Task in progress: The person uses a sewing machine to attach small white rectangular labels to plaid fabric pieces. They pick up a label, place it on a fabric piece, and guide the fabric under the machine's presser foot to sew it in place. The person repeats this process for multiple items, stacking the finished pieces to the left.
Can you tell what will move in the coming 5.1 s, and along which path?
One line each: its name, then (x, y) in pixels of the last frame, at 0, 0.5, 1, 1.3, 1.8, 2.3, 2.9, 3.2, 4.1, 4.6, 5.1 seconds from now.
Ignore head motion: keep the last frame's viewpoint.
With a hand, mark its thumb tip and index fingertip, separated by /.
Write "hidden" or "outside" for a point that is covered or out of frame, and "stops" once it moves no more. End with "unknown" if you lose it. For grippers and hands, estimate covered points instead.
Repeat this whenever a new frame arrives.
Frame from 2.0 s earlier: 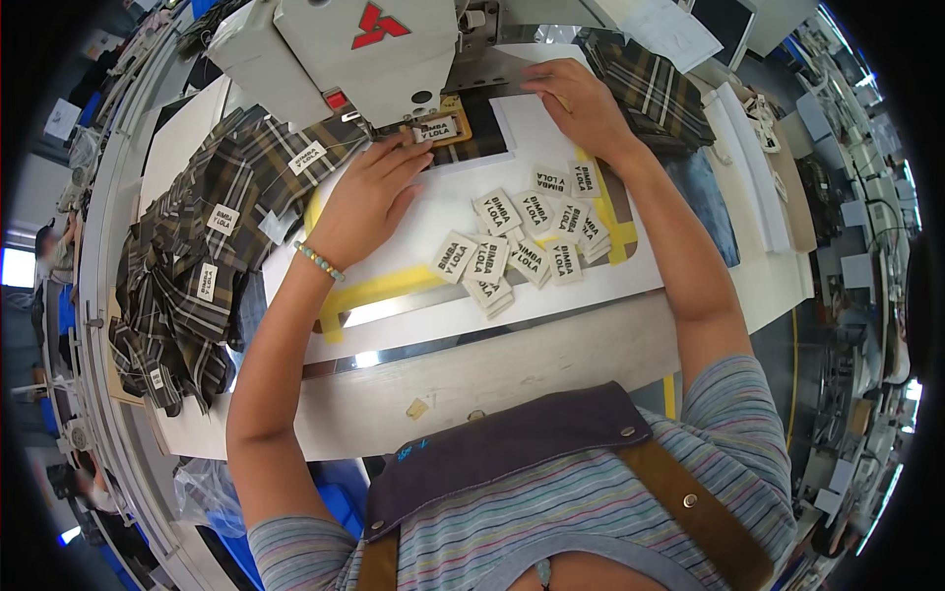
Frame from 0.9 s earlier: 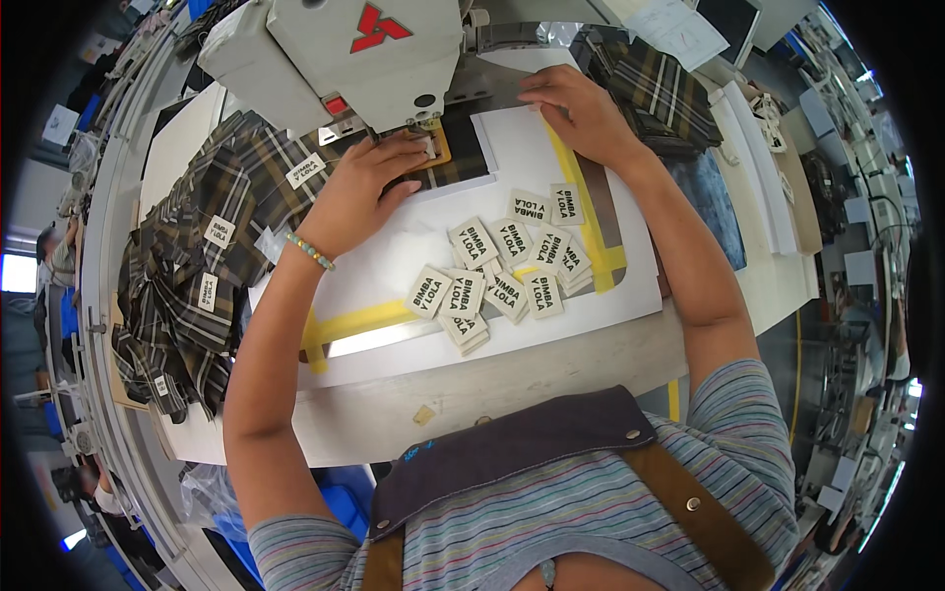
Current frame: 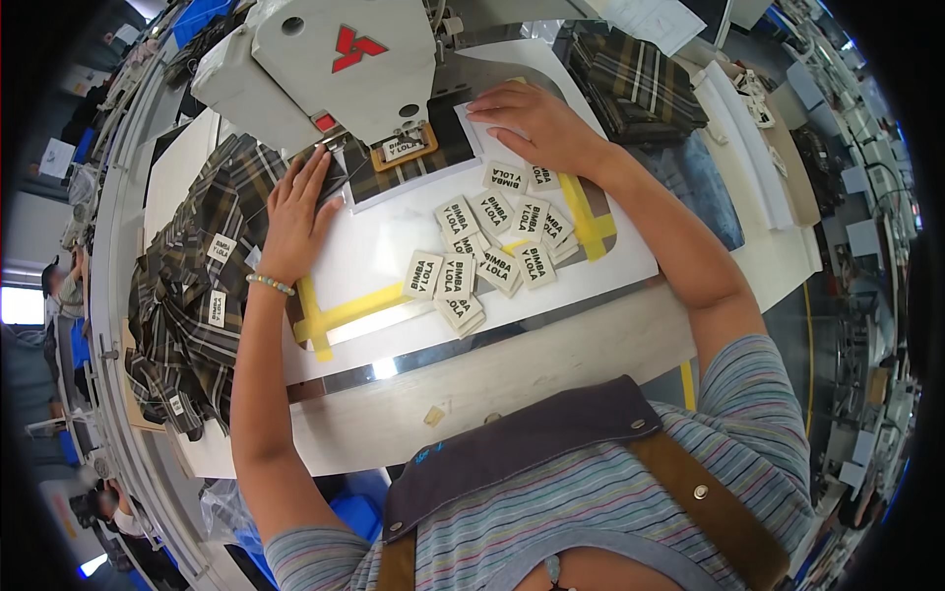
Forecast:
plaid fabric piece with label: (406, 149) (430, 155) (434, 150) (383, 190) (321, 202) (292, 226) stops
thin white backing sheet: hidden hidden hidden hidden (434, 245) (434, 245) (444, 221) (437, 204) (448, 171) (446, 172) (441, 160)
left hand: (335, 201)/(323, 159) (380, 200)/(369, 171) (392, 181)/(382, 174) (340, 226)/(327, 225) (301, 199)/(287, 169) (295, 234)/(268, 205) (419, 205)/(426, 174) (423, 200)/(423, 188) (419, 199)/(430, 181) (423, 227)/(428, 197) (464, 232)/(447, 175)
right hand: (497, 131)/(474, 119) (484, 161)/(478, 141) (491, 171)/(497, 163) (483, 208)/(483, 199) (519, 182)/(526, 176) (485, 229)/(476, 218) (459, 207)/(471, 203) (457, 190)/(463, 190) (491, 178)/(484, 174) (486, 188)/(471, 161) (469, 200)/(464, 155)

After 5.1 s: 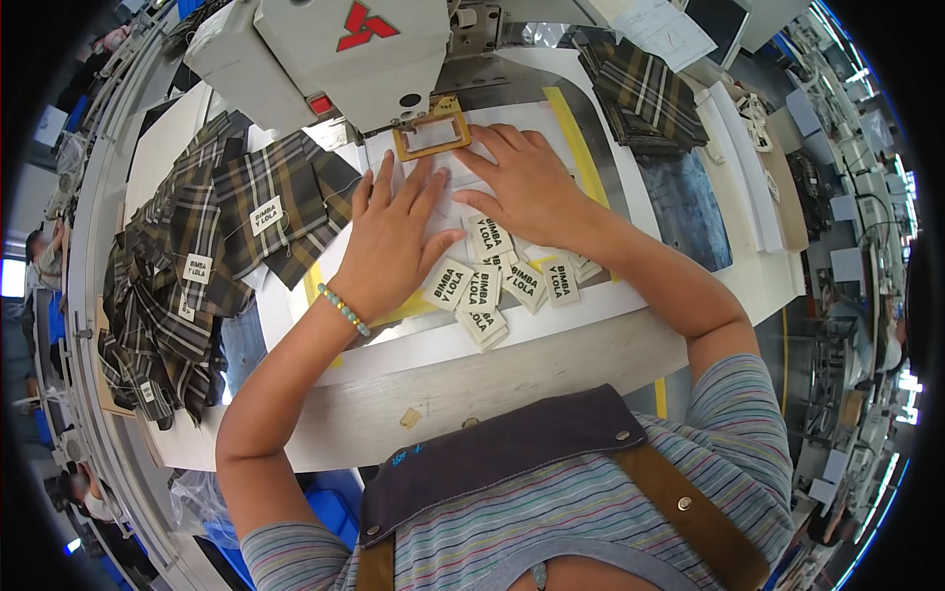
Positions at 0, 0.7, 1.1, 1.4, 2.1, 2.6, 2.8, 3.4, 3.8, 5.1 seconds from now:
plaid fabric piece with label: (270, 211) (270, 211) (278, 206) (249, 210) (261, 214) stops
plaid fabric piece: hidden hidden (646, 82) (642, 81) (576, 100) (527, 118) (500, 120) (439, 143) stops
left hand: (453, 232)/(441, 170) (466, 225)/(438, 154) (369, 218)/(352, 163) (287, 222)/(265, 183) (499, 196)/(524, 168) (485, 187)/(497, 173) (455, 194)/(468, 176) (375, 218)/(380, 193) (371, 239)/(381, 197) (374, 241)/(389, 196)
right hand: (461, 199)/(459, 152) (466, 199)/(462, 152) (596, 124)/(601, 103) (609, 101)/(616, 85) (551, 149)/(551, 140) (581, 168)/(574, 159) (559, 164)/(552, 157) (521, 167)/(513, 149) (521, 185)/(504, 151) (526, 191)/(503, 164)

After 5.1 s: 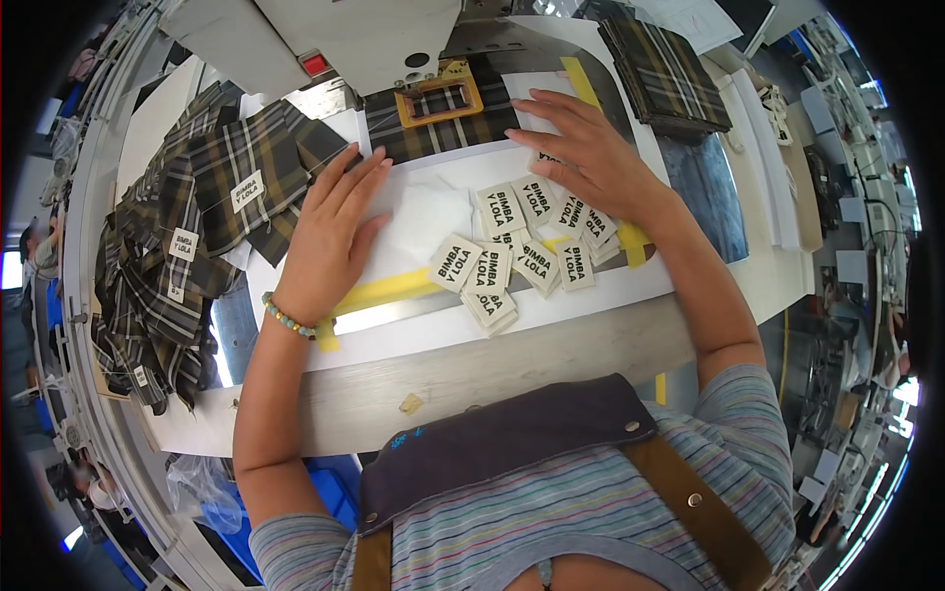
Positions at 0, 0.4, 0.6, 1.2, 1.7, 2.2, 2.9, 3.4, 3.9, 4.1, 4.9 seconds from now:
white Bimba y Lola label: hidden hidden hidden hidden hidden hidden (483, 134) (478, 144) (442, 107) stops
pile of white printed labels: (524, 244) (524, 244) (524, 244) (533, 233) (564, 218) (558, 219) (521, 221) stops
left hand: (373, 214)/(391, 166) (369, 214)/(385, 166) (370, 213)/(384, 168) (492, 328)/(514, 225) (565, 268)/(562, 152) (561, 255)/(572, 152) (484, 153)/(485, 148) (452, 163)/(450, 176) (423, 160)/(431, 129) (427, 163)/(435, 126) (432, 167)/(427, 119)
right hand: (540, 165)/(516, 135) (548, 149)/(527, 118) (594, 139)/(579, 115) (610, 202)/(613, 197) (620, 221)/(623, 213) (611, 226)/(610, 217) (515, 137)/(508, 128) (495, 139)/(492, 130) (450, 95)/(452, 90) (447, 97)/(451, 91) (494, 122)/(470, 115)

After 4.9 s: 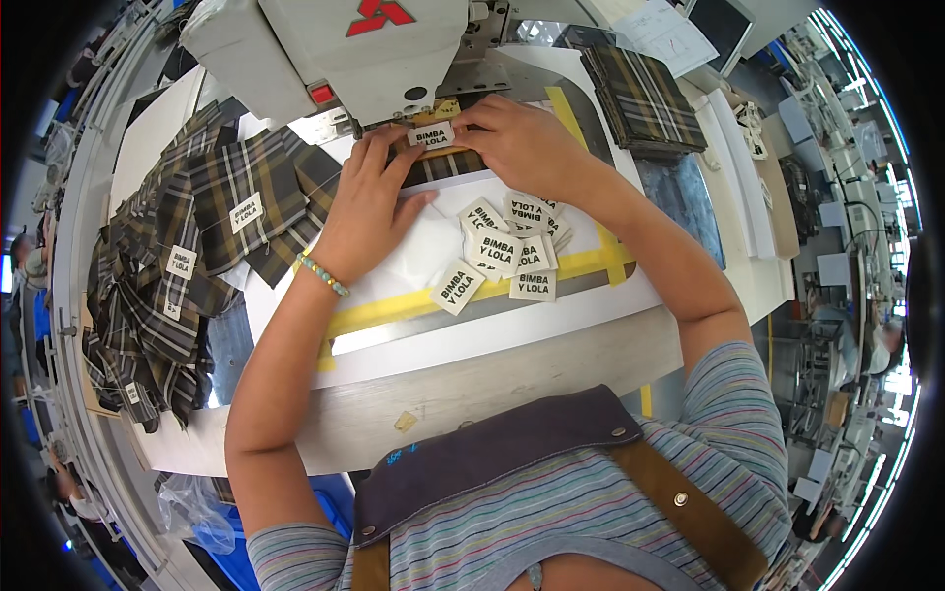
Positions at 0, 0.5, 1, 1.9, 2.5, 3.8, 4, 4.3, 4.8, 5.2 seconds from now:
plaid fabric piece: (433, 146) (433, 146) (432, 147) (433, 147) (431, 134) (401, 152) (402, 151) (402, 149) (400, 139) (391, 140)
white Bimba y Lola label: (431, 136) (430, 139) (427, 137) (429, 139) (431, 125) (404, 141) (405, 143) (404, 142) (396, 135) (390, 131)
left hand: (424, 194)/(419, 148) (425, 191)/(415, 146) (371, 202)/(368, 158) (350, 218)/(341, 167) (315, 200)/(316, 159) (393, 187)/(402, 151) (394, 188)/(404, 153) (391, 186)/(403, 153) (383, 167)/(395, 134) (331, 182)/(338, 151)
right hand: (482, 150)/(460, 144) (472, 150)/(452, 140) (461, 149)/(428, 148) (454, 146)/(424, 146) (470, 122)/(441, 119) (527, 99)/(514, 90) (526, 100)/(514, 91) (526, 102)/(513, 92) (526, 106)/(510, 97) (478, 141)/(458, 122)

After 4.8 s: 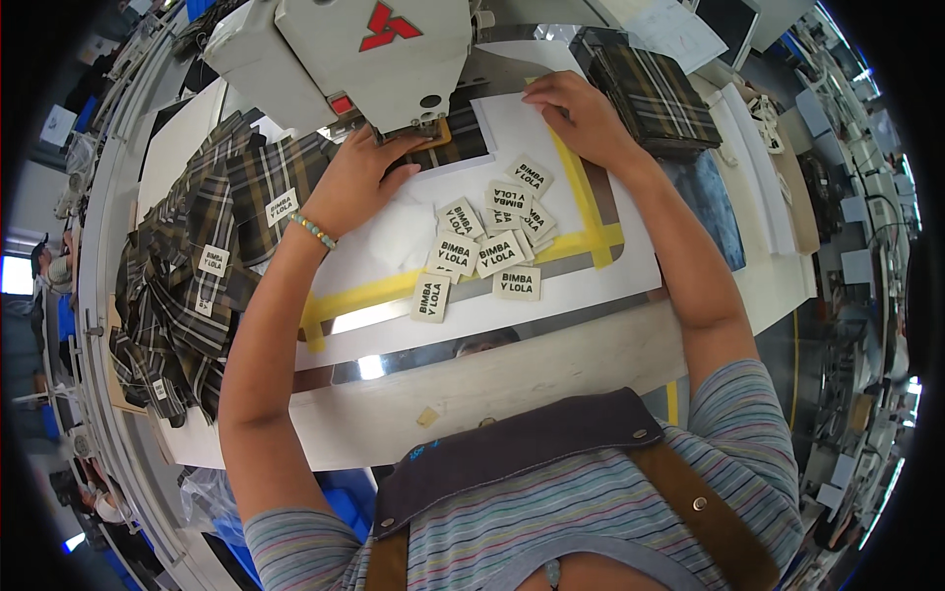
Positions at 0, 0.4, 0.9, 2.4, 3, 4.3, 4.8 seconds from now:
plaid fabric piece with label: (283, 202) (283, 202) (283, 202) (215, 254) (196, 249) (204, 202) (204, 202)
plaid fabric piece: (425, 142) (416, 143) (446, 150) (354, 189) (314, 180) stops
white Bimba y Lola label: (421, 139) (415, 135) (415, 135) (365, 180) (316, 178) stops
thin white backing sheet: hidden hidden hidden (430, 235) (430, 235) (458, 174) (469, 170)
left hand: (410, 170)/(420, 138) (360, 184)/(366, 155) (400, 190)/(388, 151) (313, 178)/(285, 148) (253, 185)/(228, 157) (436, 174)/(444, 169) (447, 213)/(452, 211)
right hand: (545, 107)/(529, 99) (500, 142)/(480, 125) (508, 152)/(504, 139) (510, 176)/(505, 168) (510, 175)/(505, 167) (472, 179)/(475, 172) (470, 155)/(473, 153)

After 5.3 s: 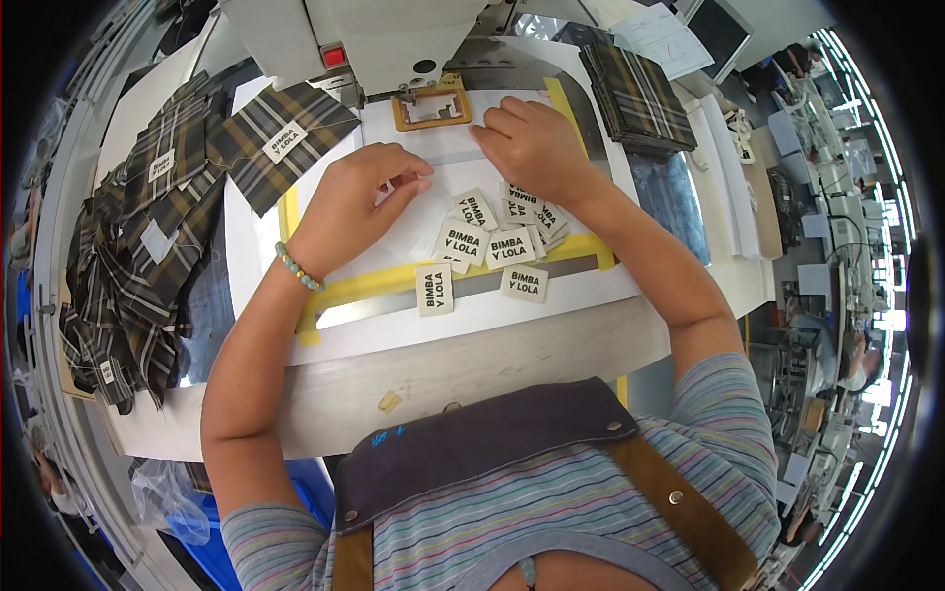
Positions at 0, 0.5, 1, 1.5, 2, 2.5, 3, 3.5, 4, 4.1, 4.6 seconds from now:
plaid fabric piece: (639, 98) (639, 98) (639, 98) (639, 98) (639, 98) (633, 91) (640, 92) (556, 98) (516, 104) (501, 102) (519, 110)
thin white backing sheet: (442, 133) (438, 129) (434, 125) (433, 118) stops
left hand: (418, 187)/(422, 176) (419, 192)/(425, 175) (437, 200)/(429, 145) (445, 196)/(427, 133) (438, 208)/(428, 138) (473, 257)/(483, 189) (477, 232)/(503, 186) (495, 157)/(516, 137) (452, 160)/(462, 151) (436, 160)/(446, 151) (439, 161)/(449, 151)
right hand: (492, 147)/(489, 145) (478, 181)/(482, 131) (450, 181)/(453, 126) (444, 182)/(450, 129) (595, 107)/(596, 89) (643, 122)/(644, 114) (663, 80)/(665, 78) (527, 149)/(529, 147) (562, 154)/(561, 151) (551, 156)/(550, 150) (552, 179)/(550, 169)

